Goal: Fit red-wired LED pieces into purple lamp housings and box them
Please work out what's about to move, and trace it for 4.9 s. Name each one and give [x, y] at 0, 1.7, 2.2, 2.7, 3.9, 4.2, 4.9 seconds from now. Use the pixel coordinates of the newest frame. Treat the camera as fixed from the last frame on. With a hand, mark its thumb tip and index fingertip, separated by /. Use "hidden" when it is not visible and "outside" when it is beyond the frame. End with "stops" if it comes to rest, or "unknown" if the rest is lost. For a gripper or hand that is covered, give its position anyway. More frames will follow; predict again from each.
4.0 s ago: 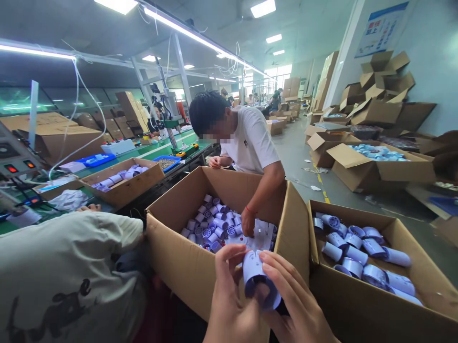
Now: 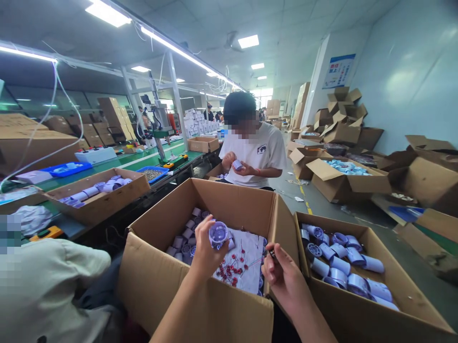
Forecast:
purple lamp housing: [218, 234] [236, 305] [244, 315] [244, 311] [258, 290] [261, 287] [261, 283]
red-wired LED piece: [273, 254] hidden hidden [281, 332] hidden hidden hidden
left hand: [223, 242]/[215, 225] [239, 332]/[239, 282] outside/[238, 284] [227, 311]/[236, 271] [244, 284]/[246, 262] [247, 287]/[249, 261] [265, 288]/[250, 255]

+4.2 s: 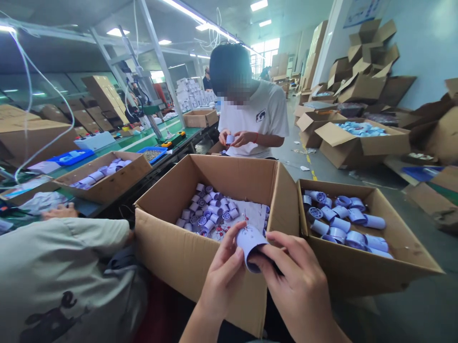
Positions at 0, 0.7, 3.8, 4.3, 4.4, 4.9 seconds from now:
red-wired LED piece: hidden hidden hidden [248, 218] [251, 215] [259, 209]
left hand: [239, 247]/[242, 225] [257, 247]/[243, 220] unknown
right hand: [257, 248]/[255, 249] [255, 254]/[250, 232] unknown

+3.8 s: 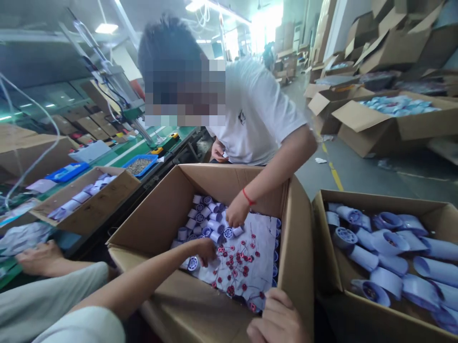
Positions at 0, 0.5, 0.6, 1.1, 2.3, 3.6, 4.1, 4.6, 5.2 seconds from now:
purple lamp housing: hidden hidden hidden [207, 272] outside outside outside outside outside
red-wired LED piece: hidden [247, 284] [251, 286] [262, 305] outside outside outside hidden outside

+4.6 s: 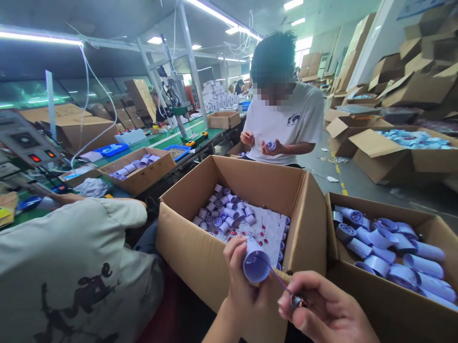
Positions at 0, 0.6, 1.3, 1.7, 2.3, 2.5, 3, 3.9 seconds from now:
purple lamp housing: [255, 262] [262, 269] [268, 273] [271, 277] [279, 274] [281, 273] stops
red-wired LED piece: [296, 301] [287, 289] [278, 278] [278, 274] [277, 269] [278, 270] hidden hidden
left hand: [262, 272]/[246, 246] [268, 268]/[256, 249] [278, 274]/[264, 254] [275, 273]/[266, 260] [283, 291]/[270, 251] [280, 293]/[265, 247] [276, 278]/[272, 245] [277, 283]/[280, 250]

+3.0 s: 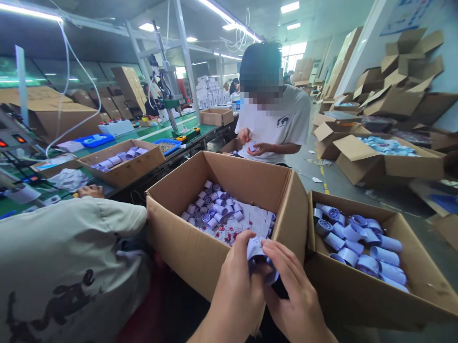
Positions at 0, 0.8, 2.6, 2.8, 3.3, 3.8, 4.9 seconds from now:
purple lamp housing: hidden hidden hidden hidden [234, 201] [230, 228] [254, 246]
red-wired LED piece: hidden hidden hidden hidden hidden [263, 249] [269, 223]
left hand: [257, 266]/[255, 236] [257, 271]/[263, 241] [215, 235]/[214, 232] [218, 231]/[217, 229] [237, 208]/[232, 218] [234, 239]/[235, 252] [240, 245]/[240, 230]

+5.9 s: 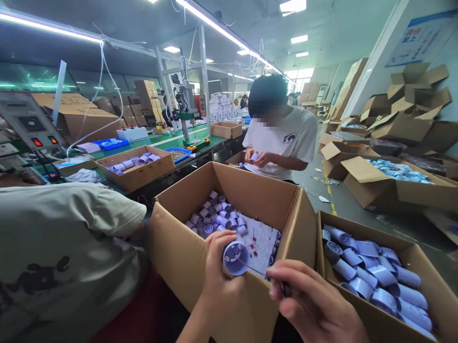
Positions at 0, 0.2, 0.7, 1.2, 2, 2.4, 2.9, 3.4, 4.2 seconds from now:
purple lamp housing: [235, 258] [236, 261] [241, 263] [247, 273] [262, 276] [267, 281] [269, 279] [270, 275] [270, 273]
red-wired LED piece: [277, 269] [277, 278] [257, 271] [259, 271] [262, 272] hidden hidden hidden hidden
left hand: [233, 269]/[237, 242] [234, 271]/[237, 245] [242, 273]/[240, 247] [247, 278]/[246, 256] [257, 313]/[253, 252] [273, 285]/[261, 250] [263, 290]/[256, 242] [265, 284]/[264, 247] [261, 283]/[273, 262]

